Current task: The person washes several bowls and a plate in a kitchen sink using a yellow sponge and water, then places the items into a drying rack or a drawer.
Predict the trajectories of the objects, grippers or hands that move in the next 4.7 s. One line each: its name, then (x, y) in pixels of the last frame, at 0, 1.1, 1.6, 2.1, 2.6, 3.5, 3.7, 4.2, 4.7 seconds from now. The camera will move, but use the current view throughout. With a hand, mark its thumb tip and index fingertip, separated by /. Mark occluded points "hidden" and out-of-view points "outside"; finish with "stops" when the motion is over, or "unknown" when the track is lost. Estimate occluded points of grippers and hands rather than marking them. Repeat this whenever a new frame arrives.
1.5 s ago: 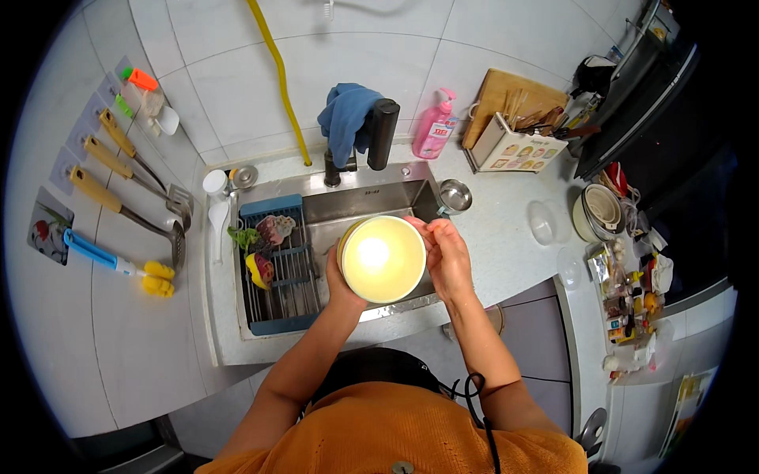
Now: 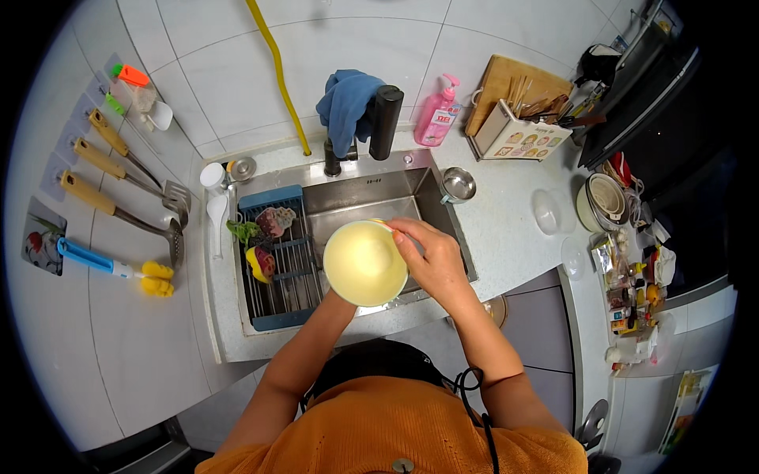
pale green bowl: (365, 263) (371, 270) (376, 266) (341, 283) (314, 300) (316, 281) (353, 305) (427, 431) outside
pink bowl: hidden hidden hidden (366, 260) (334, 273) (347, 271) (385, 306) (442, 437) outside
nested yellow and white bowls: hidden hidden hidden (370, 257) (342, 267) (360, 269) (397, 308) (447, 441) outside
small steel pot with handle: (458, 184) (458, 184) (458, 184) (458, 184) (453, 187) (488, 274) (490, 399) outside outside
left hand: (384, 257)/(384, 230) (351, 253)/(368, 245) (359, 249)/(373, 241) (336, 264)/(354, 256) (306, 275)/(328, 261) (347, 278)/(353, 262) (391, 313)/(399, 295) (460, 430)/(461, 430) outside
right hand: (400, 234)/(396, 226) (401, 246)/(414, 246) (405, 241)/(412, 235) (435, 224)/(432, 220) (433, 209)/(436, 206) (493, 290)/(477, 300) (483, 412)/(469, 409) outside outside

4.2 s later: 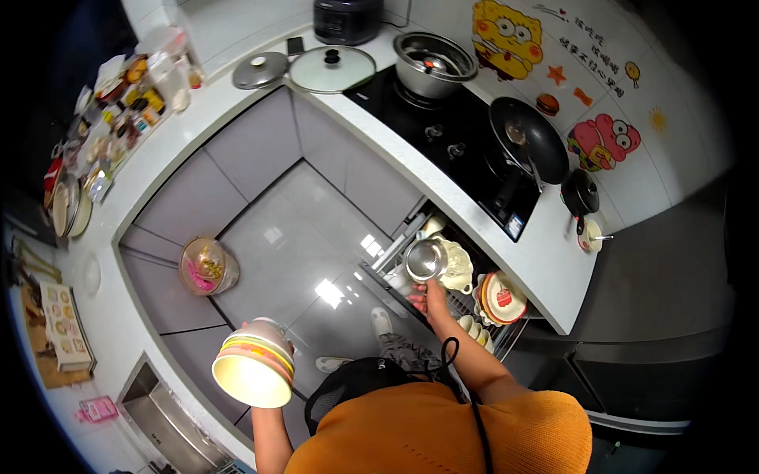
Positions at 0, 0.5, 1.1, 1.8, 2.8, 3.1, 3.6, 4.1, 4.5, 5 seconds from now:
pale green bowl: (251, 379) (345, 327) (362, 331) (430, 316) (493, 291) (464, 315) (432, 308) (419, 299) (439, 293) (439, 293)
pink bowl: (257, 350) (362, 294) (383, 301) hidden (432, 316) (401, 316) (394, 321) (395, 317) (418, 305) (433, 305)
nested yellow and white bowls: (263, 335) (363, 291) (382, 298) hidden hidden (417, 293) (408, 296) (407, 292) (417, 291) (430, 289)
small steel pot with handle: (426, 260) (443, 275) (442, 272) (448, 268) stops
left hand: (237, 340)/(245, 326) (338, 290)/(351, 284) (360, 297)/(374, 299) (422, 286)/(435, 284) (415, 294)/(432, 290) (381, 298)/(396, 291) (373, 302)/(389, 296) (375, 300)/(390, 295) (398, 288)/(411, 282) (413, 287)/(425, 280)
right hand: (428, 279)/(418, 284) (445, 289)/(437, 298) (447, 289)/(447, 291) (453, 352)/(459, 330) (518, 295)/(503, 293) (475, 312)/(472, 317) (425, 321)/(431, 318) (414, 313)/(416, 312) (463, 296)/(464, 290) (442, 335)/(450, 328)

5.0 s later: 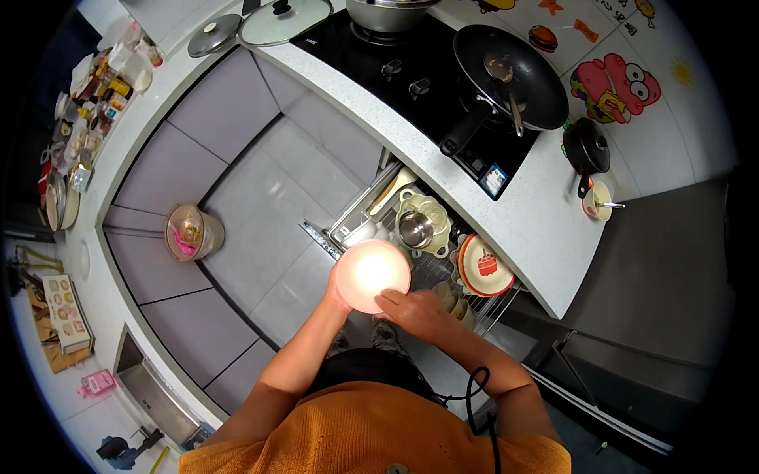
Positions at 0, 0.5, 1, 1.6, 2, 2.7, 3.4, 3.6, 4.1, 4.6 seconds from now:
pink bowl: (372, 276) (373, 286) (444, 290) (419, 281) (408, 281) (419, 270) (419, 270) (419, 270) (419, 270) hidden
nested yellow and white bowls: (383, 254) (399, 253) (353, 265) (340, 275) (337, 276) (367, 266) (383, 263) (379, 262) (375, 267) (393, 266)
left hand: (362, 251)/(379, 243) (358, 251)/(378, 248) (331, 246)/(349, 239) (322, 254)/(336, 249) (319, 257)/(335, 252) (347, 246)/(369, 242) (363, 245)/(383, 240) (361, 244)/(380, 238) (358, 244)/(376, 238) (373, 235)/(395, 232)
right hand: (383, 314)/(393, 306) (410, 287)/(397, 297) (460, 293)/(458, 303) (414, 295)/(417, 295) (403, 287)/(404, 284) (385, 311)/(382, 285) (385, 300)/(391, 292) (383, 299)/(390, 290) (385, 308)/(387, 296) (426, 239)/(420, 214)

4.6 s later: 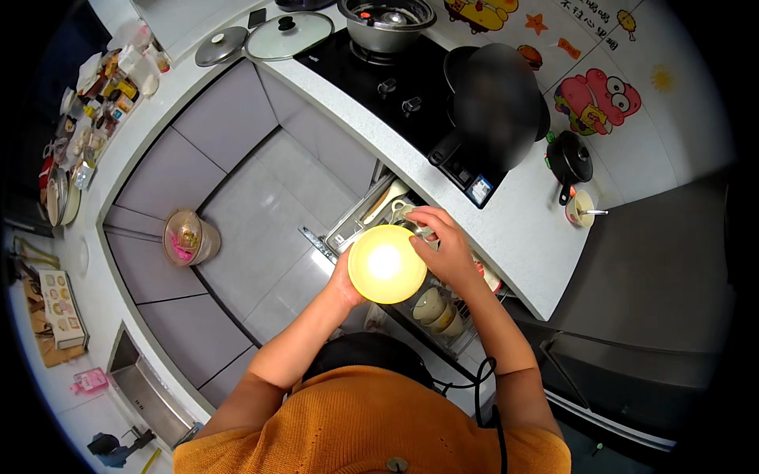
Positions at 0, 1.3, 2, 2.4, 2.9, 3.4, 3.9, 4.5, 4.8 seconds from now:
nested yellow and white bowls: (387, 264) (395, 265) (396, 262) (397, 262) (395, 263) (394, 259) (389, 259) (387, 256) (377, 240)
left hand: (368, 238)/(389, 235) (379, 241)/(404, 240) (378, 237)/(403, 234) (378, 237)/(402, 234) (381, 234)/(408, 233) (377, 231)/(403, 230) (371, 228)/(394, 225) (363, 226)/(387, 223) (337, 217)/(360, 209)
right hand: (417, 239)/(412, 217) (397, 240)/(396, 224) (401, 231)/(398, 220) (408, 237)/(398, 218) (381, 242)/(402, 221) (399, 234)/(399, 218) (399, 231)/(392, 215) (406, 229)/(392, 209) (407, 245)/(407, 201)

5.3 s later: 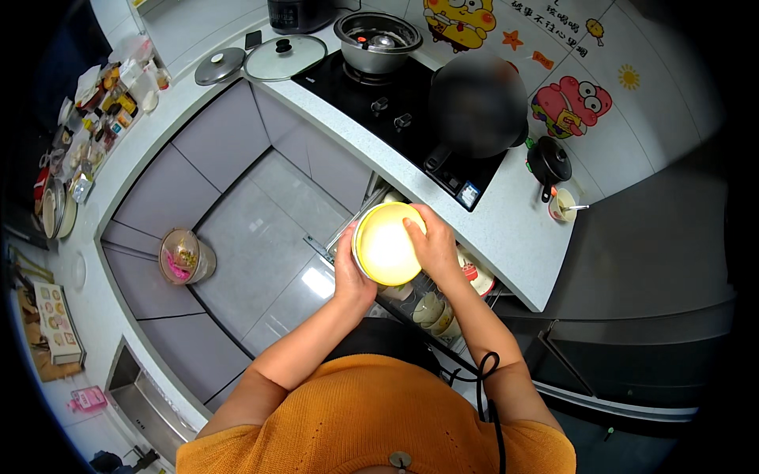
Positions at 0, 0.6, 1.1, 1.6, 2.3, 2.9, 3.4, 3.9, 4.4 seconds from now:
nested yellow and white bowls: (389, 243) (397, 263) (395, 261) (392, 264) (392, 266) (392, 266) (383, 250) (385, 253) (377, 253)
left hand: (349, 229)/(367, 222) (376, 232)/(402, 234) (376, 232)/(401, 231) (378, 232)/(403, 233) (378, 235)/(402, 236) (375, 238)/(397, 237) (343, 231)/(368, 225) (348, 233)/(361, 226) (337, 228)/(354, 216)
right hand: (408, 222)/(412, 209) (386, 235)/(390, 224) (395, 230)/(388, 221) (372, 249)/(391, 225) (376, 250)/(387, 229) (399, 240)/(388, 224) (407, 243)/(409, 217) (404, 230)/(407, 215) (404, 245)/(407, 209)

